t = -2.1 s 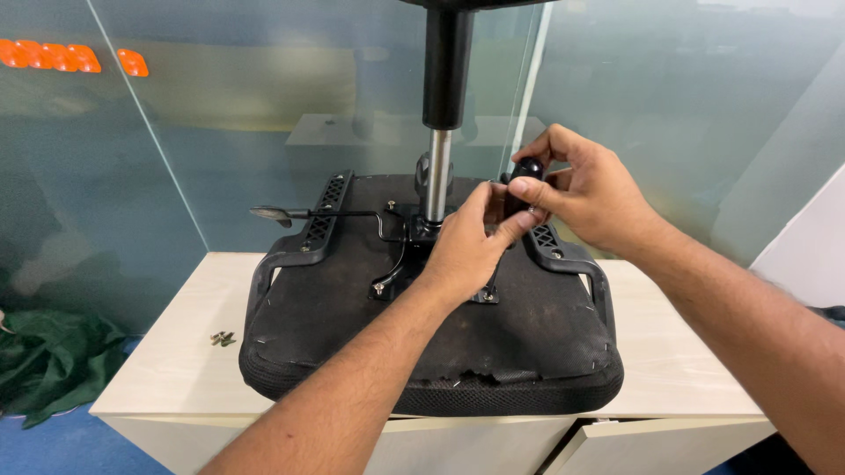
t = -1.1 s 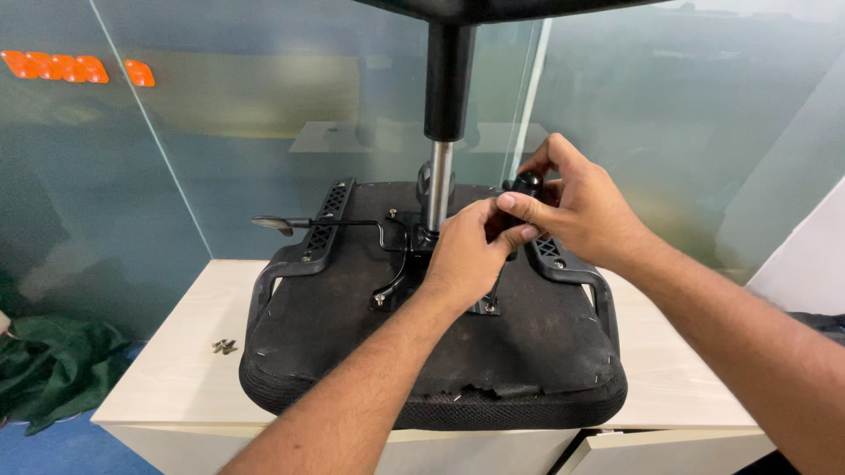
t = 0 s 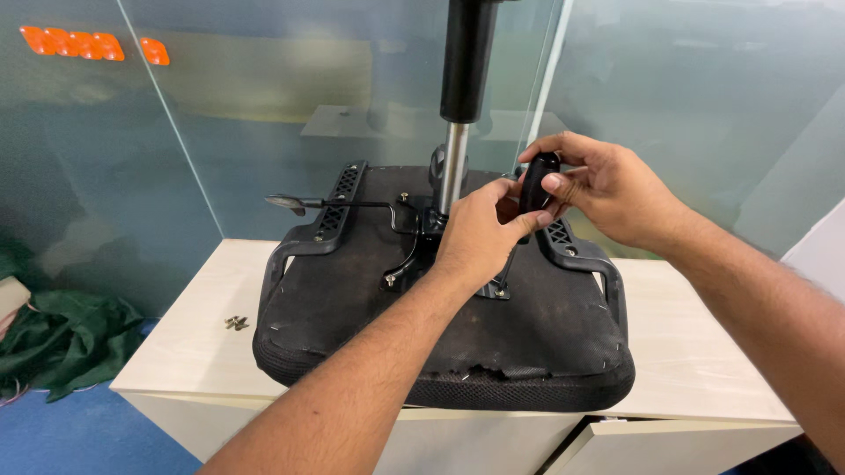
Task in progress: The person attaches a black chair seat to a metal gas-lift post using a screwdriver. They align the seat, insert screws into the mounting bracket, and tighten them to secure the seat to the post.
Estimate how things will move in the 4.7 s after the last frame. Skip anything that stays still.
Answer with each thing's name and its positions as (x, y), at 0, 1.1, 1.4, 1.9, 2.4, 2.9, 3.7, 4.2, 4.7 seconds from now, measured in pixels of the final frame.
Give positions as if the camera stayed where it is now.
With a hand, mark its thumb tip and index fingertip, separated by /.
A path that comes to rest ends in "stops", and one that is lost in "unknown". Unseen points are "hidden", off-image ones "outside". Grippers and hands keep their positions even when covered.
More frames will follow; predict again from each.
black-handled screwdriver: (531, 201) (522, 220) (522, 224) (508, 228) (530, 238) (531, 240) (422, 220) (414, 224) (393, 211)
black office chair seat with gas-lift post: (442, 288) (441, 282) (442, 287) (441, 292) (434, 292) (425, 291) (417, 288) (413, 286) (393, 284)
left hand: (550, 215)/(526, 198) (340, 244)/(287, 233) (348, 244)/(305, 227) (356, 245)/(314, 227) (352, 237)/(314, 227) (351, 237)/(315, 230) (348, 235)/(315, 230) (349, 236)/(315, 230) (351, 218)/(333, 223)
right hand: (535, 179)/(518, 160) (513, 178)/(539, 169) (527, 193)/(543, 187) (498, 200)/(504, 186) (544, 180)/(571, 187) (529, 199)/(561, 198) (432, 184)/(464, 187) (422, 192)/(451, 192) (395, 168)/(417, 158)

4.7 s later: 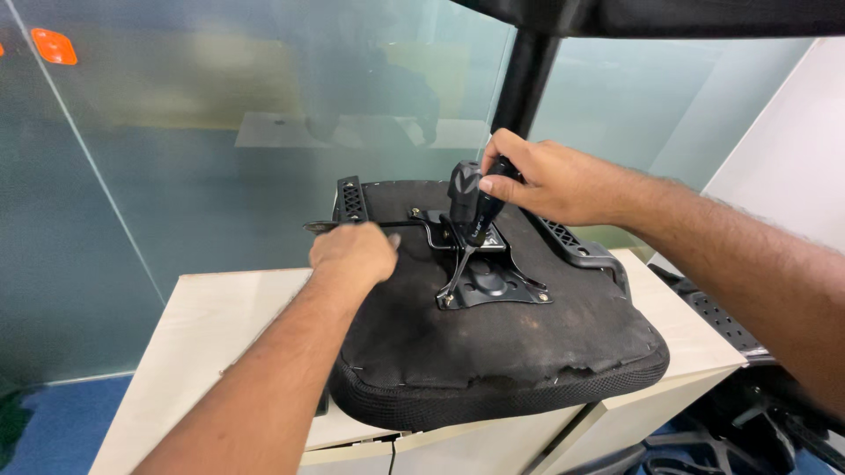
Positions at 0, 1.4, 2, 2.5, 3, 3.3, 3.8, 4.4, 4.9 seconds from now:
black-handled screwdriver: (481, 226) (457, 234) (462, 214) (462, 220) (452, 219) (442, 217) stops
left hand: (400, 236)/(372, 243) (482, 165)/(494, 159) (498, 160)/(493, 149) (499, 163)/(497, 149) (483, 165)/(486, 146) (482, 162)/(474, 148) (487, 171)/(488, 154) (461, 154)/(471, 146) (475, 155)/(484, 150)
right hand: (490, 186)/(496, 174) (560, 349)/(537, 378) (556, 345)/(535, 375) (554, 347)/(531, 376) (541, 350)/(520, 376) (540, 350)/(520, 371) (541, 354)/(521, 374) stops

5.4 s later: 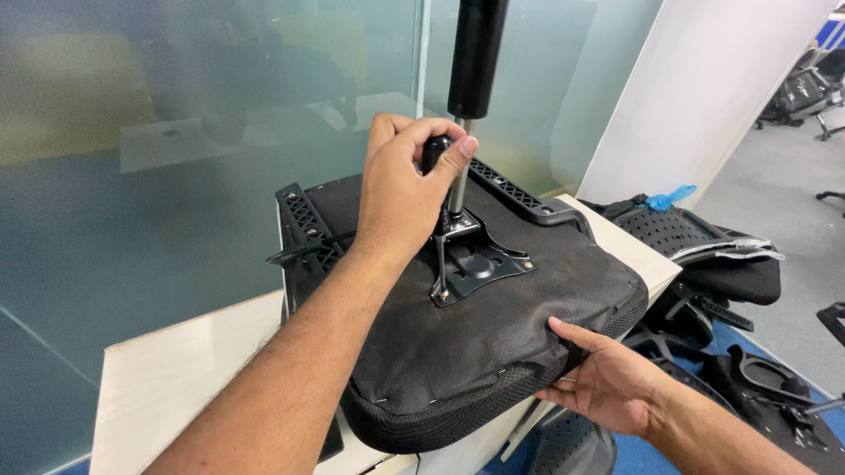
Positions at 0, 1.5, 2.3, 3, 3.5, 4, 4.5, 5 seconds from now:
black-handled screwdriver: (440, 222) (450, 222) (442, 217) (465, 221) (442, 225) (444, 221) (449, 234) (448, 243)
left hand: (467, 141)/(461, 134) (465, 141)/(473, 133) (455, 141)/(452, 125) (485, 147)/(483, 136) (476, 145)/(458, 136) (462, 133)/(463, 129) (463, 101)/(467, 154) (483, 115)/(479, 164)

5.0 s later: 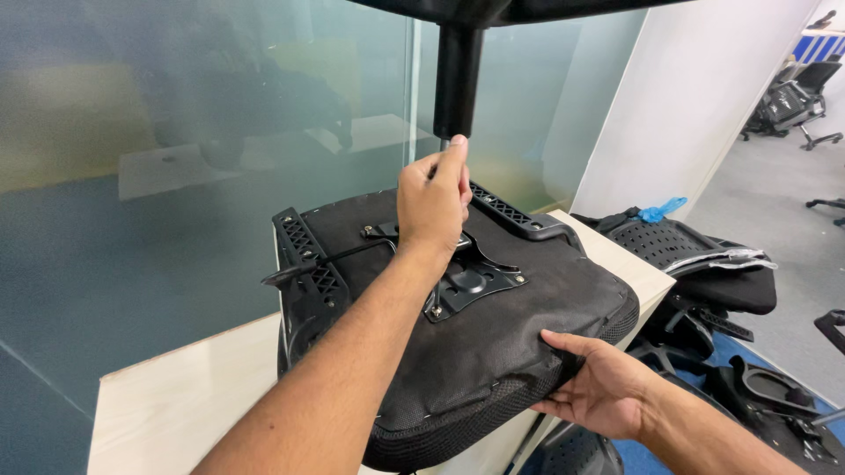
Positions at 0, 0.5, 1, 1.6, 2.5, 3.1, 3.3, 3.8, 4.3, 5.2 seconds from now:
black-handled screwdriver: (438, 264) (434, 284) (438, 241) (443, 182) (462, 251) (452, 258) (446, 270) (448, 261) (441, 227) (450, 255)
left hand: (467, 144)/(465, 188) (433, 132)/(448, 182) (436, 146)/(454, 168) (468, 135)/(469, 192) (461, 139)/(467, 170) (463, 142)/(470, 174) (451, 146)/(456, 168) (461, 143)/(473, 172) (451, 137)/(463, 167) (471, 139)/(469, 178)

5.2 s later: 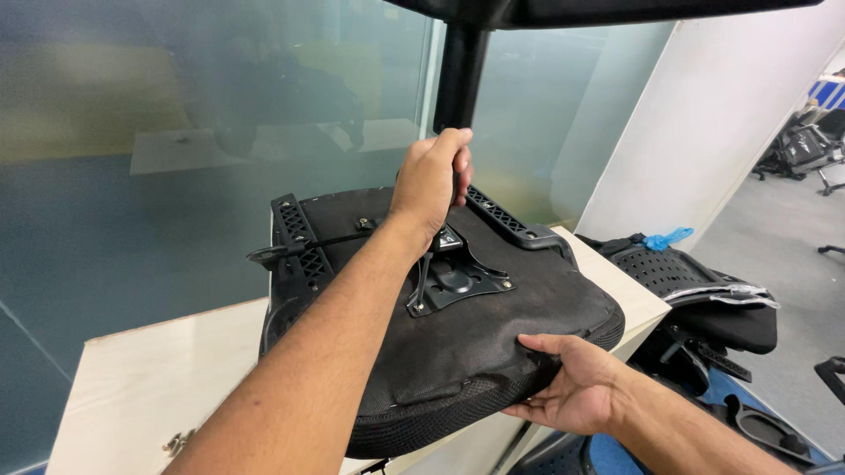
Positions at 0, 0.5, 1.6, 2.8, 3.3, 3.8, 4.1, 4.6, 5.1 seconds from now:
black-handled screwdriver: (430, 248) (422, 262) (425, 175) (424, 257) (424, 257) (424, 257) (434, 233) (431, 259) (434, 241)
left hand: (462, 136)/(456, 174) (428, 124)/(446, 153) (438, 136)/(451, 161) (448, 122)/(446, 168) (427, 129)/(445, 164) (438, 128)/(455, 152) (446, 135)/(452, 166) (464, 143)/(471, 179) (453, 137)/(457, 170)

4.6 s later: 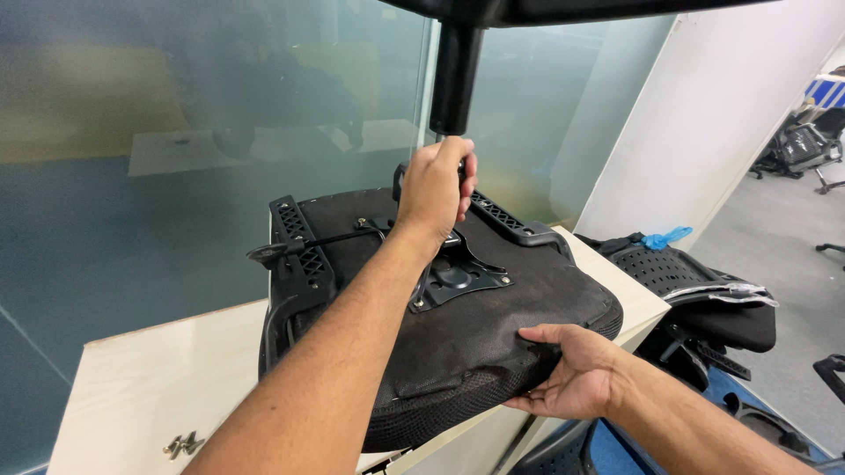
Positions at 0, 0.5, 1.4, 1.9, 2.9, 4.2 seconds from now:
black-handled screwdriver: (432, 257) (434, 239) (424, 190) (418, 164) (430, 164) (430, 257)
left hand: (463, 142)/(470, 178) (453, 136)/(457, 169) (437, 133)/(447, 160) (434, 138)/(439, 153) (453, 124)/(461, 166) (460, 138)/(464, 173)

